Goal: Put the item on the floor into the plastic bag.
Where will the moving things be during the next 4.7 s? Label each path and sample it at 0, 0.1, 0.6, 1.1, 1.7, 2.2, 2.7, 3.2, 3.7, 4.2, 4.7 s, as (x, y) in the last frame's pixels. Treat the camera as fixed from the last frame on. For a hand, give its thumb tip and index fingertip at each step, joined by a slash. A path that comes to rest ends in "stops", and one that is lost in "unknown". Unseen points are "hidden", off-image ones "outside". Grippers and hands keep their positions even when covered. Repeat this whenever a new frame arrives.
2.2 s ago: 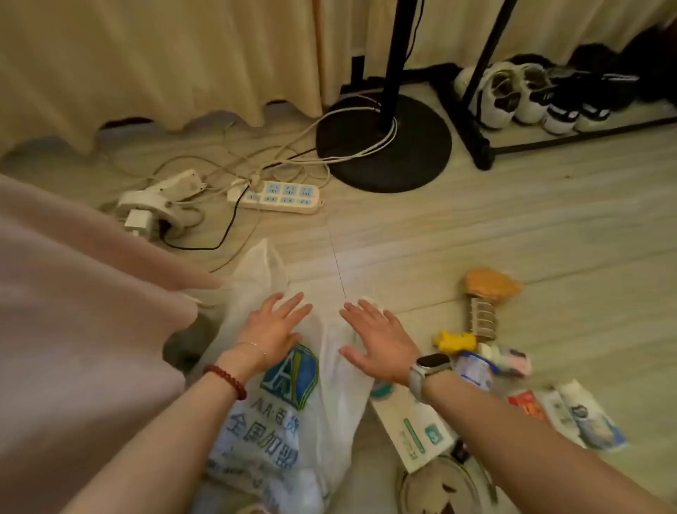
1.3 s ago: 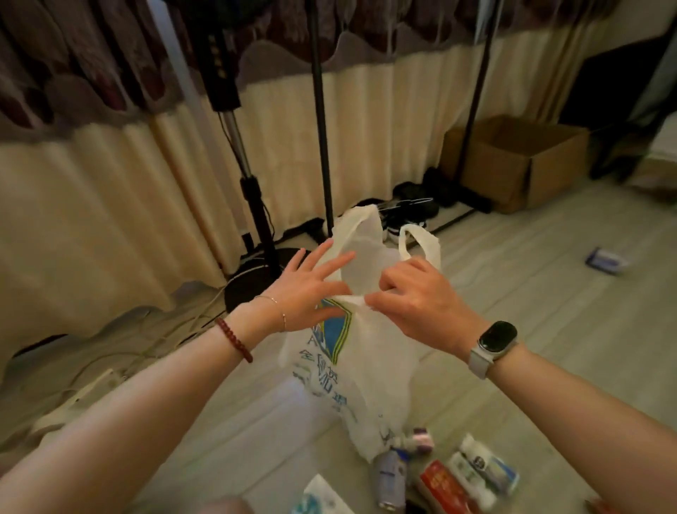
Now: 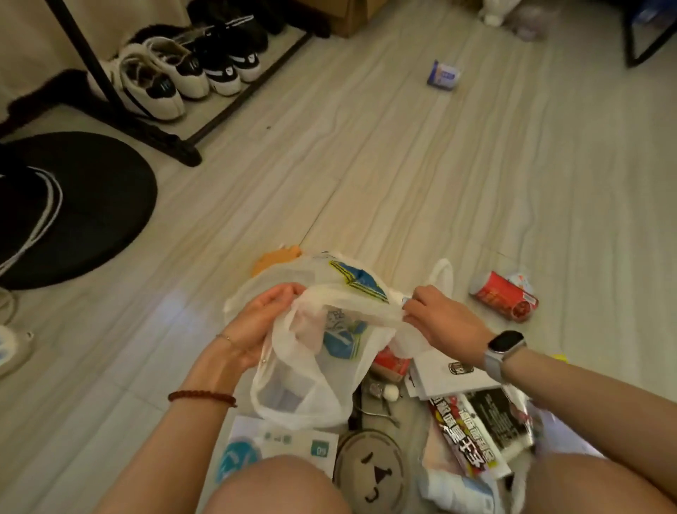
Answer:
white plastic bag with blue print: (323, 339) (325, 325) (323, 324) (327, 341) (319, 290) (265, 341) (197, 480) (148, 501) outside outside outside
white and teal tissue pack: (277, 450) (277, 450) (277, 450) (277, 450) (277, 450) (277, 450) (277, 450) (277, 450) (270, 438) (259, 438) (192, 455)
left hand: (297, 292)/(308, 294) (293, 283)/(306, 288) (316, 325)/(321, 341) (243, 304)/(254, 302) (261, 267)/(243, 258) (210, 356)/(222, 359) (92, 474)/(113, 468) outside outside outside outside
right hand: (402, 315)/(405, 308) (405, 300)/(405, 296) (397, 296)/(387, 284) (365, 302)/(362, 298) (358, 230)/(355, 228) (281, 291)/(272, 270) (223, 350)/(228, 343) (204, 474)/(171, 445) (263, 436)/(254, 379) (252, 445)/(242, 395) (204, 485)/(181, 450)

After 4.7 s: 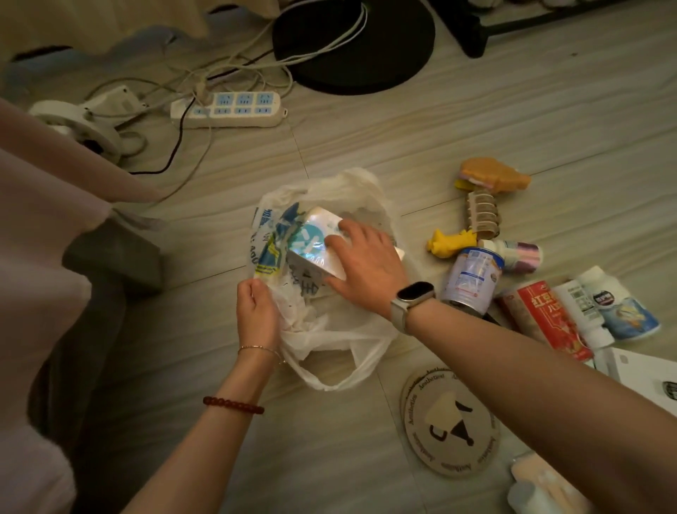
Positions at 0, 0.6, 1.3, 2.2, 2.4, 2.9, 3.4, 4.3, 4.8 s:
white plastic bag with blue print: (323, 281) (334, 283) (334, 283) (334, 283) (334, 283) (320, 269) (335, 267) stops
white and teal tissue pack: (333, 246) (359, 240) stops
stack of round coasters with dog face: (450, 421) (450, 421) (433, 404) (423, 321) (397, 273) (340, 264) (308, 276) stops
small dark jar: hidden outside outside (345, 390) (329, 311) hidden hidden hidden hidden
small yellow toy: (451, 244) (451, 244) (451, 244) (451, 244) (451, 244) (451, 244) (451, 244) (447, 218) (361, 216)
lavender can with blue lid: (472, 281) (472, 281) (472, 281) (472, 281) (472, 281) (472, 281) (472, 281) (481, 300) (462, 230)
left hand: (256, 278)/(269, 285) (409, 480)/(404, 441) (365, 506)/(360, 445) (336, 354)/(344, 343) (318, 272)/(317, 265) (274, 270)/(259, 263) (309, 262)/(283, 224) (451, 225)/(438, 196) (352, 209)/(367, 198)
right hand: (324, 276)/(327, 239) (421, 426)/(414, 367) (411, 371)/(418, 349) (437, 296)/(442, 285) (430, 255)/(441, 247) (369, 258)/(380, 250) (408, 276)/(411, 252) (465, 315)/(475, 276) (451, 244)/(466, 207)

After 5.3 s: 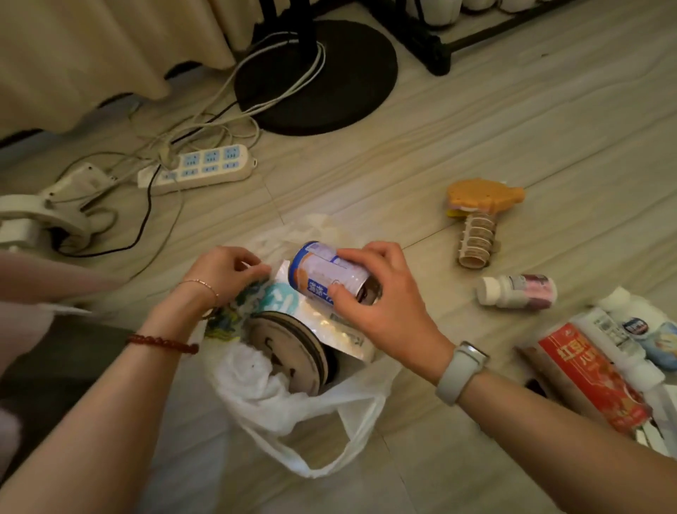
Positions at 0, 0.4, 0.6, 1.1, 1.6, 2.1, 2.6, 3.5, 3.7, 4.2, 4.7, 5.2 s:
white plastic bag with blue print: (301, 355) (290, 331) (285, 339) (303, 347) (339, 413) (364, 437) (364, 437) (364, 437) (364, 437) (347, 399) (343, 394) (352, 385)
small yellow toy: (369, 318) (390, 360) stops
lavender can with blue lid: (330, 276) (229, 287) (221, 291) hidden hidden hidden hidden hidden hidden (317, 315) stops
black tube: (536, 389) (536, 389) (536, 389) (536, 389) (536, 389) (536, 389) (564, 424) (426, 420) (400, 419) stops
red can with white lid: (587, 378) (587, 378) (587, 378) (587, 378) (587, 378) (584, 381) (580, 385) (534, 385) (492, 373) (351, 280) (364, 290) (367, 297)
white bottle with pink label: (517, 291) (517, 291) (517, 291) (517, 291) (517, 291) (517, 291) (517, 291) (517, 291) (517, 291) (517, 291) (517, 291) (517, 305)
left hand: (267, 265)/(261, 267) (188, 229)/(192, 233) (196, 238)/(202, 241) (233, 264)/(209, 249) (329, 305)/(334, 293) (387, 310)/(377, 280) (556, 466)/(532, 442) (431, 411)/(408, 397) (352, 329)/(322, 283) (298, 219)/(301, 219) (304, 236)/(305, 233) (554, 407)/(542, 367)
right hand: (333, 289)/(335, 253) (223, 306)/(235, 270) (234, 299)/(233, 275) (316, 254)/(316, 219) (430, 312)/(439, 339) (498, 333)/(489, 285) (562, 404)/(571, 348) (532, 401)/(559, 307) (484, 401)/(523, 311) (340, 316)/(358, 234) (363, 320)/(355, 253) (528, 322)/(525, 283)

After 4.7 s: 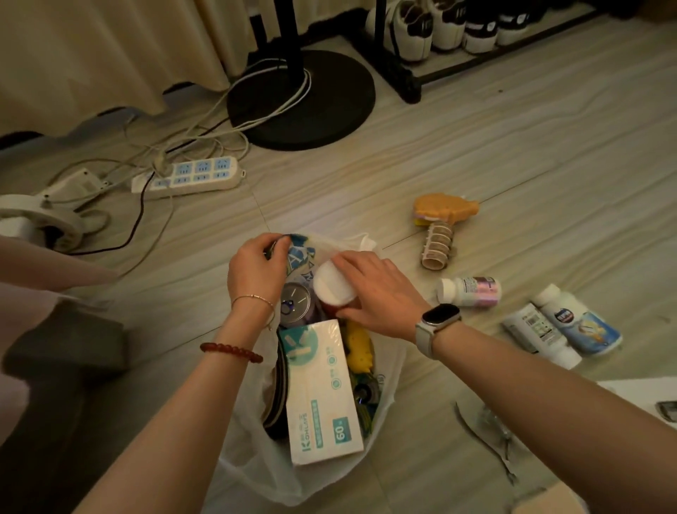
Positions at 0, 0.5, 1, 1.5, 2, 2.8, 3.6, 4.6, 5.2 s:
white plastic bag with blue print: (315, 371) (322, 359) (322, 359) (322, 359) (322, 359) (307, 364) (314, 359) stops
white bottle with pink label: (470, 291) (468, 300) (521, 326) (510, 333) (389, 334) (388, 357) stops
metal nail nippers: (489, 443) (489, 443) (486, 436) (486, 430) (313, 306) (292, 303) stops
small glass bottle with round white cap: (510, 425) (510, 425) (510, 425) (510, 425) (510, 425) (510, 425) (510, 425) (371, 350) (369, 360)
left hand: (285, 235)/(286, 233) (490, 377)/(483, 347) (457, 423)/(454, 411) (465, 403)/(466, 406) (287, 321)/(291, 321) (280, 323)/(273, 326) (389, 419)/(364, 361) (343, 389)/(334, 359) outside
right hand: (335, 309)/(329, 251) (477, 314)/(475, 281) (521, 341)/(527, 305) (504, 345)/(511, 311) (386, 340)/(395, 307) (390, 313)/(386, 301) (424, 398)/(433, 344) (371, 358)/(369, 315) (632, 444)/(627, 417)

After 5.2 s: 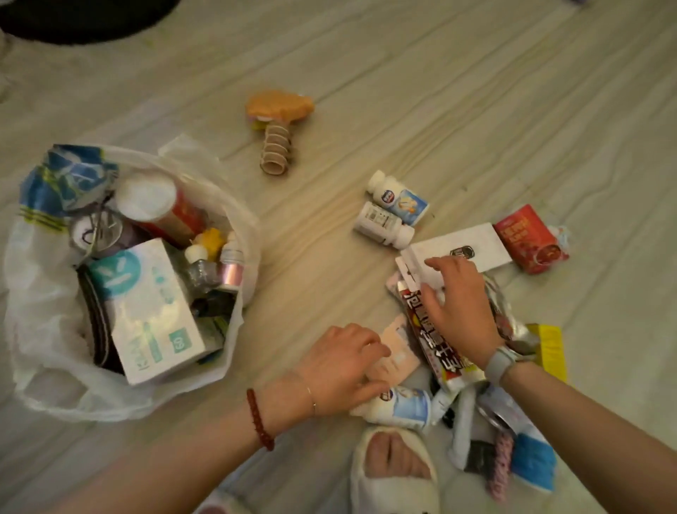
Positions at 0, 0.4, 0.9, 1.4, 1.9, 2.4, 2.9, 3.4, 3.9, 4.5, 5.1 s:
white plastic bag with blue print: (132, 281) (132, 281) (132, 281) (132, 281) (132, 281) (132, 281) (132, 281) (132, 281) (161, 301) (124, 307) (150, 294)
white bottle with blue label: (394, 406) (390, 396) (296, 289) (236, 276) (230, 275) (182, 259) (216, 231) (223, 243) stops
foil snack packets: (450, 329) (467, 312) (374, 323) (363, 320) (374, 319) (375, 320) (380, 316) (317, 210) (190, 201) (140, 266) (70, 288)
left hand: (387, 385)/(383, 357) (383, 411)/(382, 365) (293, 313)/(280, 277) (236, 302)/(213, 265) (230, 300)/(206, 266) (187, 280)/(151, 252) (216, 251)/(196, 226) (141, 254)/(109, 220) (44, 250)/(33, 256) outside outside
right hand: (423, 281)/(426, 265) (417, 337)/(443, 296) (385, 310)/(380, 277) (297, 345)/(290, 322) (306, 366)/(337, 335) (325, 333)/(319, 284) (330, 337)/(328, 283) (346, 253)/(337, 199) (281, 199)/(280, 128) (218, 230)/(195, 179) (91, 294)/(79, 247)

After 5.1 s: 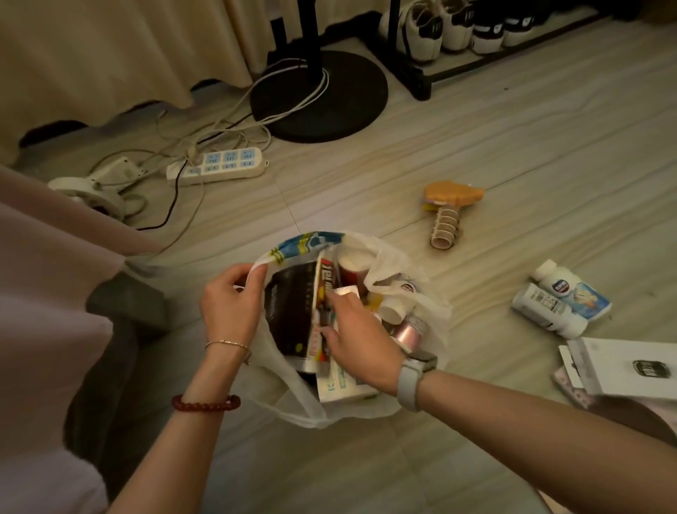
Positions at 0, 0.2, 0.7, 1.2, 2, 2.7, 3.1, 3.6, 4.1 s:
white bottle with black text label: (549, 311) (549, 311) (549, 311) (553, 320) (347, 292) (367, 282) (373, 280) (367, 289) (367, 289)
white bottle with blue label: (572, 290) (572, 290) (572, 290) (561, 291) (428, 331) (399, 262) (397, 269) stops
left hand: (259, 261)/(263, 261) (262, 263)/(260, 262) (480, 290)/(477, 265) (536, 313)/(543, 285) (367, 302)/(339, 258) (378, 303)/(370, 268) (379, 294)/(368, 271) (513, 350)/(515, 323) outside/(535, 431)
right hand: (322, 319)/(320, 282) (330, 321)/(322, 282) (571, 308)/(562, 286) (570, 305)/(581, 285) (441, 328)/(431, 299) (406, 275)/(402, 242) (426, 289)/(411, 263) (582, 362)/(576, 310) (595, 386)/(596, 338)

